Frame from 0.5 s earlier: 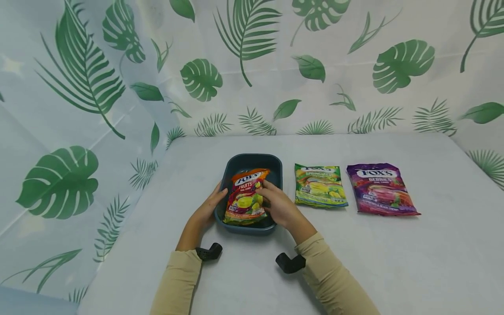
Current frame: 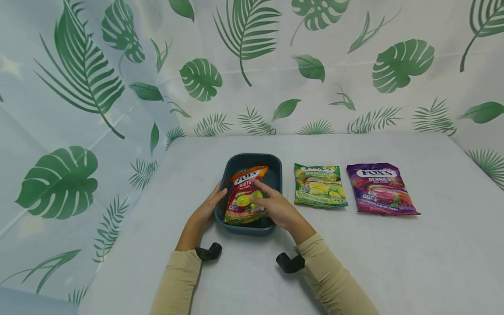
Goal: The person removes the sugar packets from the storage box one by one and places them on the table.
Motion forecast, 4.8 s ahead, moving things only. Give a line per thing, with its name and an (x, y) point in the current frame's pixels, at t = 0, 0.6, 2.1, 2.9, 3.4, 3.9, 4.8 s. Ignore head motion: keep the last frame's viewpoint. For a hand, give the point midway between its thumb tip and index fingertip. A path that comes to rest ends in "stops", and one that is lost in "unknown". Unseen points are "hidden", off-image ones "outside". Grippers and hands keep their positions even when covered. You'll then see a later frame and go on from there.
orange Fox's Fruits candy packet: (245, 196) (247, 195) (246, 197) (295, 210) (341, 221) (355, 239) hidden
right hand: (262, 187) (266, 191) (272, 192) (322, 206) (370, 218) (388, 232) unknown

